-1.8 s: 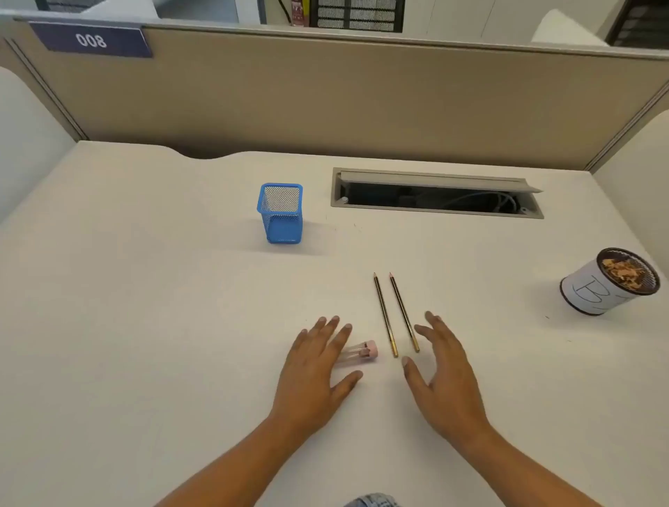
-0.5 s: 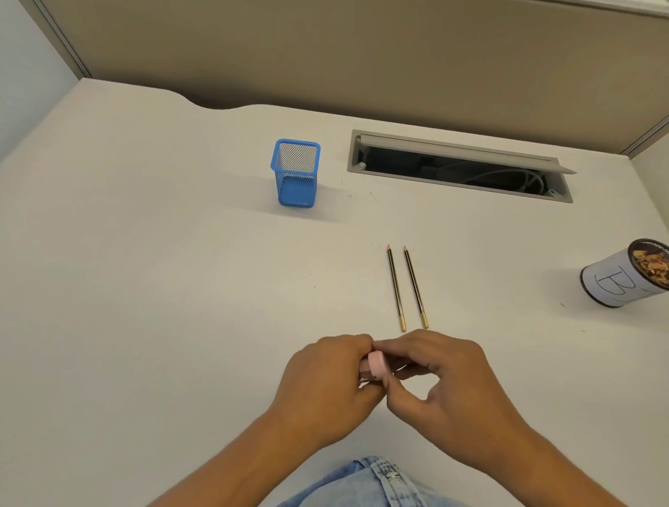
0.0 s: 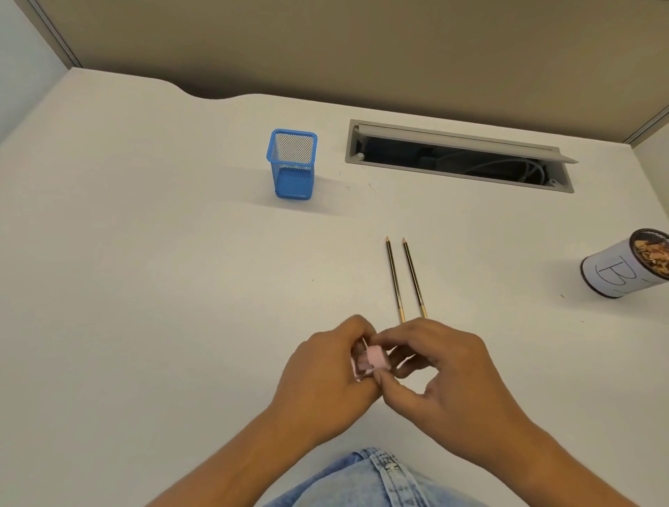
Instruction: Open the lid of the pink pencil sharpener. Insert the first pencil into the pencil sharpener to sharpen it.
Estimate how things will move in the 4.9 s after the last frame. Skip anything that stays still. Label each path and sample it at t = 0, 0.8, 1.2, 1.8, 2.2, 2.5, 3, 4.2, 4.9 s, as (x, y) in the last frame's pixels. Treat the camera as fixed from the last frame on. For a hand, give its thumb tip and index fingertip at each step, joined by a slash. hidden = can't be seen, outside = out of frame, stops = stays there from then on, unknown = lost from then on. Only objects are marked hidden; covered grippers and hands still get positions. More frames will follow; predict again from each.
pink pencil sharpener: (367, 362) (369, 356) (365, 353) (368, 346) (360, 324) (353, 331) (351, 352) (354, 434) (359, 460)
black and gold pencil: (415, 278) (415, 278) (415, 278) (415, 278) (415, 278) (417, 273) (487, 354) outside outside
left hand: (387, 370)/(386, 352) (393, 360)/(391, 346) (391, 365)/(383, 340) (382, 356)/(378, 328) (373, 326)/(381, 312) (370, 337)/(358, 324) (374, 363)/(367, 335) (397, 479)/(395, 423) (425, 499)/(401, 465)
right hand: (372, 362)/(365, 344) (397, 364)/(377, 335) (395, 350)/(378, 334) (413, 337)/(393, 323) (421, 288)/(427, 289) (422, 286)/(424, 279) (483, 371)/(463, 346) (502, 469)/(491, 440) (485, 448)/(514, 445)

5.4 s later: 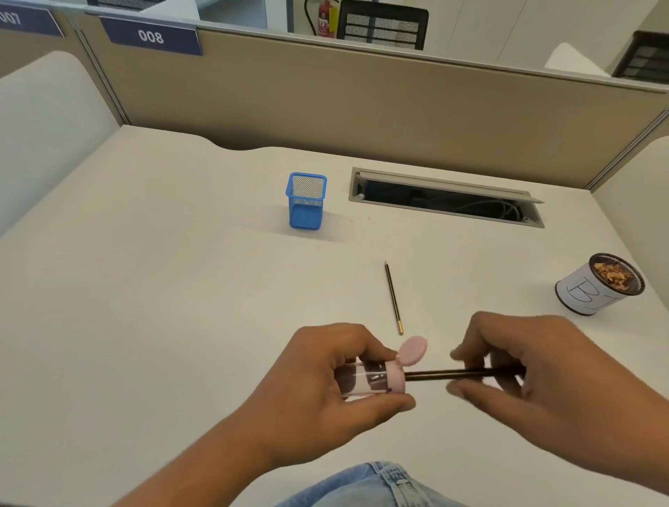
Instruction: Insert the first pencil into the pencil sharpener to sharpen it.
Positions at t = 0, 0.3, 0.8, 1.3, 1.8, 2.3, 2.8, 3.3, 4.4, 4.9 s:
pink pencil sharpener: (372, 378) (374, 366) (384, 363) (388, 376) (377, 357) (382, 361) (375, 349) (376, 360) (379, 340) (384, 354)
black and gold pencil: (462, 373) (457, 359) (471, 349) (456, 367) (456, 335) (443, 354) (451, 329) (456, 339) (454, 324) (459, 349)
left hand: (411, 401)/(396, 379) (419, 385)/(399, 357) (431, 389)/(408, 361) (427, 387)/(410, 355) (422, 380)/(398, 363) (414, 375)/(398, 348) (418, 366)/(395, 345) (421, 382)/(393, 360) (419, 360)/(398, 341) (415, 371)/(402, 346)
right hand: (451, 395)/(466, 376) (441, 368)/(479, 378) (458, 360)/(456, 344) (441, 363)/(481, 371) (456, 326)/(476, 325) (434, 359)/(465, 361) (443, 341)/(475, 351) (443, 353)/(456, 341) (451, 322)/(482, 330) (436, 367)/(459, 353)

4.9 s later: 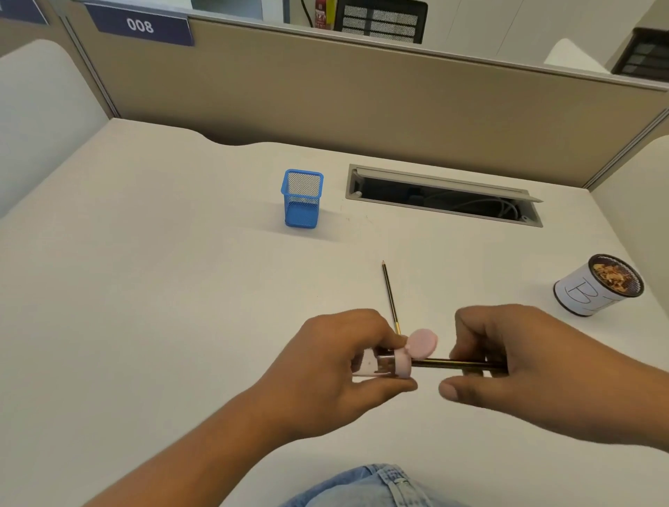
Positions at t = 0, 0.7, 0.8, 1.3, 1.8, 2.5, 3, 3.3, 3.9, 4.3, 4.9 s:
pink pencil sharpener: (383, 364) (387, 361) (382, 358) (375, 350) (375, 363) (375, 371) (372, 366) (388, 394) (353, 333) (362, 333) (373, 338)
black and gold pencil: (463, 365) (442, 360) (461, 353) (455, 344) (447, 347) (437, 387) (441, 363) (460, 402) (442, 335) (449, 328) (439, 318)
left hand: (414, 382)/(401, 356) (423, 376)/(406, 349) (420, 377)/(404, 350) (421, 368)/(397, 346) (421, 384)/(394, 363) (411, 387)/(394, 362) (409, 388)/(388, 365) (404, 389)/(399, 370) (389, 345)/(376, 316) (395, 342)/(385, 317) (407, 354)/(390, 333)
right hand: (437, 379)/(460, 363) (430, 359)/(461, 364) (442, 364)/(448, 344) (437, 347)/(477, 353) (446, 340)/(463, 337) (428, 356)/(442, 367) (445, 348)/(460, 347) (419, 374)/(464, 394) (422, 332)/(428, 349) (425, 343)/(426, 346) (436, 339)/(448, 349)

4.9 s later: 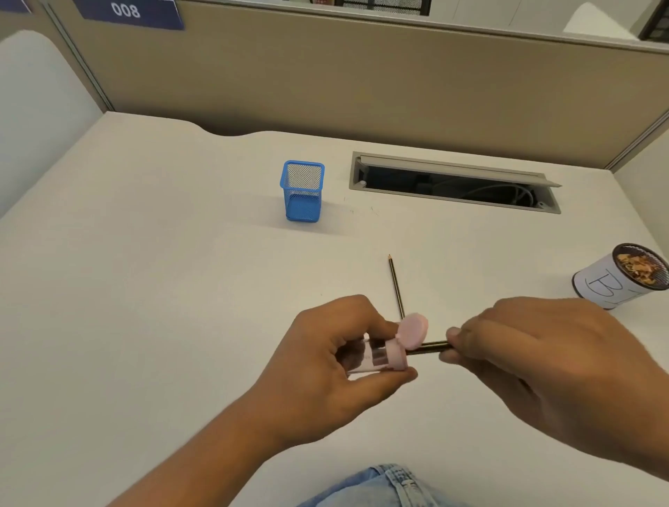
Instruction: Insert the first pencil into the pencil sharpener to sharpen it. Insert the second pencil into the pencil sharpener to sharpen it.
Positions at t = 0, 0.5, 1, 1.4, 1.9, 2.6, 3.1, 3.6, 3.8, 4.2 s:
pink pencil sharpener: (376, 354) (383, 362) (383, 388) (351, 334) (357, 329) (365, 322) (366, 331) (373, 328) (372, 327) (362, 337)
black and gold pencil: (452, 345) (462, 344) (451, 382) (461, 331) (445, 319) (435, 295) stops
black and gold pencil: (398, 293) (398, 293) (398, 293) (398, 293) (398, 293) (398, 293) (398, 293) (398, 293) (398, 293) (426, 310)
left hand: (414, 372)/(395, 349) (425, 388)/(401, 363) (416, 398)/(401, 380) (382, 343)/(360, 329) (386, 334)/(370, 323) (392, 326)/(376, 315) (395, 333)/(382, 323) (401, 334)/(390, 313) (399, 332)/(389, 314) (395, 348)/(386, 321)
right hand: (447, 354)/(461, 365) (454, 346)/(479, 341) (424, 374)/(449, 395) (435, 327)/(445, 339) (423, 308)/(434, 306) (427, 285)/(426, 288) (423, 287)/(430, 287) (406, 288)/(414, 287) (394, 297)/(401, 293) (424, 316)/(413, 307)

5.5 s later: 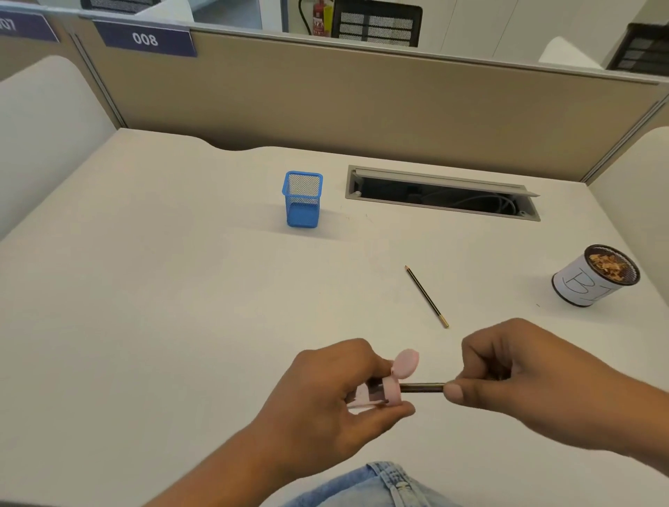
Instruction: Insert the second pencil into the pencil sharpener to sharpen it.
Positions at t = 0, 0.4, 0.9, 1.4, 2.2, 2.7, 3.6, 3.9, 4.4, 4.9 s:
pink pencil sharpener: (374, 393) (376, 375) (374, 390) (375, 382) (374, 362) (369, 332) (355, 330) (353, 324) (352, 318) (376, 347)
black and gold pencil: (447, 388) (451, 365) (452, 374) (447, 359) (442, 356) (443, 304) (427, 319) (443, 306) (438, 310) (441, 338)
left hand: (409, 406)/(390, 382) (407, 386)/(380, 392) (412, 406)/(383, 394) (412, 397)/(380, 390) (409, 373)/(386, 363) (410, 341)/(378, 346) (387, 340)/(365, 322) (388, 336)/(368, 322) (390, 332)/(371, 314) (406, 354)/(384, 340)
right hand: (436, 381)/(467, 388) (446, 375)/(477, 374) (444, 395)/(459, 365) (437, 368)/(475, 369) (426, 343)/(467, 359) (445, 292)/(459, 291) (424, 324)/(430, 329) (443, 302)/(444, 305) (436, 307)/(429, 317) (432, 340)/(461, 341)

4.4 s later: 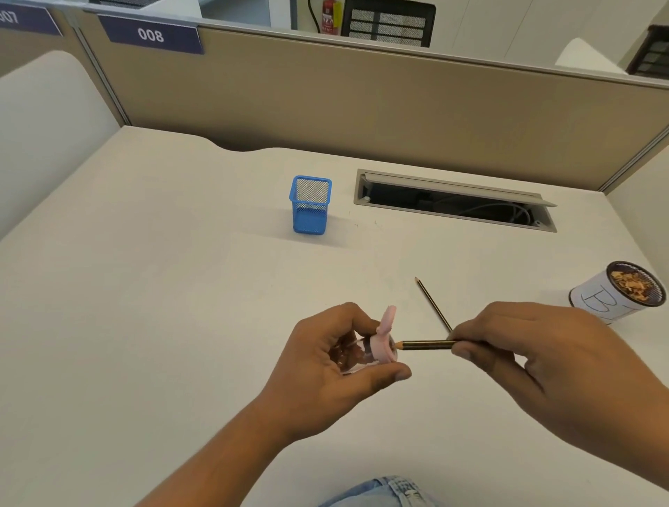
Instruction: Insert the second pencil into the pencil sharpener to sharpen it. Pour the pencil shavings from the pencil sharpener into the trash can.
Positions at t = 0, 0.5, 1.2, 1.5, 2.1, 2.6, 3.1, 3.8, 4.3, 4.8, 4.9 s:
pink pencil sharpener: (368, 351) (393, 383) (401, 394) (399, 381) (377, 361) (352, 338) (361, 331) (370, 324) (369, 323) (387, 331) (388, 334)
black and gold pencil: (462, 344) (467, 378) (477, 384) (477, 358) (454, 358) (449, 323) (442, 311) (424, 307) (423, 307) (426, 283) (426, 275)
left hand: (409, 369)/(389, 348) (426, 392)/(403, 377) (443, 407)/(406, 391) (441, 387)/(409, 383) (406, 369)/(384, 357) (386, 341)/(363, 336) (393, 334)/(371, 332) (396, 327)/(381, 324) (393, 327)/(380, 322) (415, 338)/(401, 334) (415, 340)/(409, 337)
right hand: (462, 344)/(452, 351) (458, 382)/(488, 382) (457, 369)/(497, 376) (478, 363)/(487, 361) (473, 365)/(468, 359) (437, 327)/(437, 320) (434, 301)/(425, 303) (423, 305)/(420, 304) (419, 302)/(421, 304) (407, 282)/(392, 276) (403, 292)/(386, 287)

